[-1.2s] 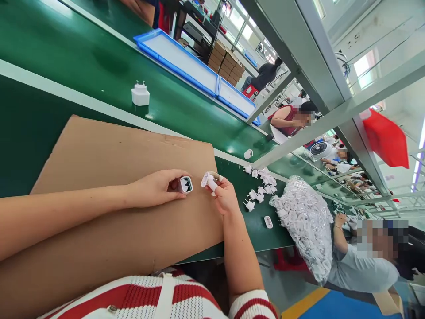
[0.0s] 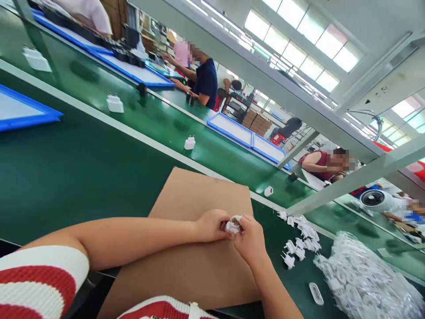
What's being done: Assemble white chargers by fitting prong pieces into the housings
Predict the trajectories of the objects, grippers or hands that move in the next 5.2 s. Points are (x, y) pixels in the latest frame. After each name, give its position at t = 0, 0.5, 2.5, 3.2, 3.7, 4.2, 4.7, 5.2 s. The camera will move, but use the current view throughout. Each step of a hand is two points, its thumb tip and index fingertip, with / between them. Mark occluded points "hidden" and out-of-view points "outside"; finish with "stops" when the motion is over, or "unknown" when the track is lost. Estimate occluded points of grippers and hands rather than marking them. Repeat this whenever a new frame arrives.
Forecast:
white charger housing: (268, 191) (268, 191) (268, 191) (255, 208) (247, 220) (243, 220) stops
white prong piece: hidden hidden (277, 214) (269, 214) (264, 215) (248, 218) (251, 225) (247, 219)
right hand: (242, 235)/(233, 230) (237, 231)/(235, 217) (274, 221)/(277, 211) (265, 210)/(270, 211) (264, 212)/(265, 212) (251, 220)/(249, 213) (250, 223)/(251, 221) (252, 221)/(248, 213)

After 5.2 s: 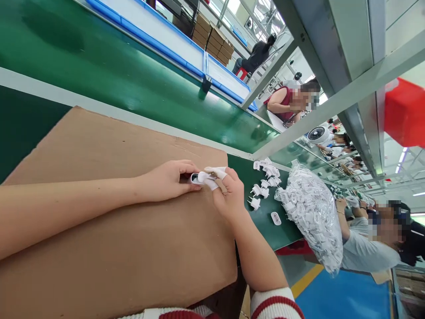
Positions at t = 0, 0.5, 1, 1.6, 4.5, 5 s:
white charger housing: (196, 179) (186, 184) (211, 199) (201, 226) hidden hidden
white prong piece: (203, 177) (197, 178) (204, 181) (204, 190) hidden hidden
left hand: (205, 187)/(202, 183) (204, 187)/(199, 186) (206, 187)/(204, 176) (205, 194)/(198, 184) (167, 96)/(146, 60) (170, 105)/(173, 84)
right hand: (209, 178)/(203, 170) (209, 182)/(197, 178) (207, 181)/(201, 180) (211, 184)/(200, 175) (228, 175)/(230, 166) unknown

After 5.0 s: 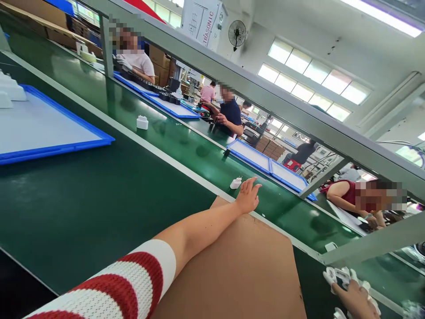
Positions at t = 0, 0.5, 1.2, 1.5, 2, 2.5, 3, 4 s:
white charger housing: (331, 247) (331, 247) (331, 247) (331, 247) (331, 247) (331, 247) (331, 247) (299, 274)
white prong piece: hidden (329, 292) (323, 284) (296, 274) (284, 268) (272, 262) (276, 267) (295, 269)
left hand: (256, 198)/(260, 187) (254, 196)/(258, 187) (255, 194)/(259, 188) (297, 182)/(299, 192) unknown

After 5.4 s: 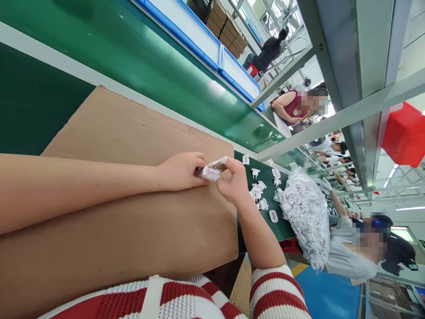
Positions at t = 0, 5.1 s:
left hand: (211, 182)/(200, 179) (188, 154)/(198, 144)

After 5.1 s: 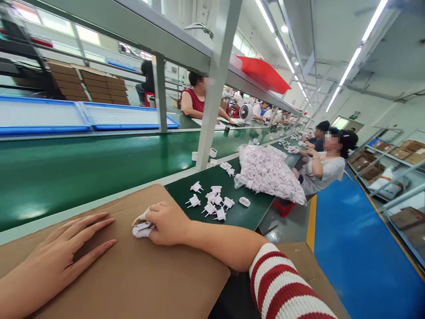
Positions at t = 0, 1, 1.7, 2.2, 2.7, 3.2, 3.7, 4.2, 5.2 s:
white charger housing: (195, 156) (195, 156) (195, 156) (195, 156) (195, 156) (195, 156) (122, 172) (134, 234) (118, 245)
white prong piece: (142, 229) (76, 292) (146, 237) (147, 237) (149, 236) (131, 243) (133, 220) (82, 237) (19, 291)
left hand: (103, 241)/(112, 218) (110, 248)/(116, 226) (100, 238)/(118, 216) (98, 240)/(119, 215) unknown
right hand: (148, 231)/(143, 227) (138, 232)/(132, 233) (142, 231)/(141, 219) (141, 231)/(141, 221) (141, 232)/(140, 222) (140, 237)/(134, 236) (148, 207)/(152, 203) (138, 207)/(141, 204) (142, 231)/(109, 241)

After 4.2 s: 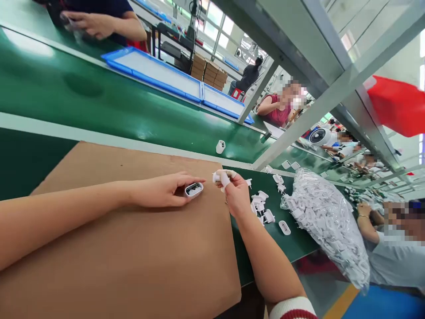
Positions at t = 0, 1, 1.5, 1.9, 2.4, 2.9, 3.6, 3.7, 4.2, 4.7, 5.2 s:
white charger housing: (194, 190) (172, 189) (184, 191) (129, 153) (56, 103) stops
white prong piece: (218, 177) (165, 185) (186, 186) (128, 145) (44, 87) (44, 87) (44, 87) (44, 87) (44, 87) hidden hidden
white charger housing: (220, 146) (220, 146) (220, 146) (220, 146) (177, 136) (194, 186) (186, 185) (187, 186) (198, 188) (183, 161) (168, 133)
white prong piece: hidden hidden hidden (239, 194) (224, 182) (209, 181) (187, 183) (190, 183) (202, 184) (183, 154) (165, 125)
white prong piece: hidden hidden hidden hidden hidden hidden hidden hidden hidden (238, 179) (203, 198)
left hand: (191, 203)/(204, 182) (194, 198)/(187, 199) (196, 197)/(189, 195) unknown
right hand: (218, 173)/(217, 172) (207, 192)/(189, 185) (201, 188)/(203, 169) (240, 198)/(233, 188) (217, 176)/(215, 174) (209, 180)/(213, 175) (207, 188)/(193, 180) (206, 188)/(194, 179) (205, 185)/(204, 171) (240, 185)/(240, 177) (207, 201)/(204, 199)

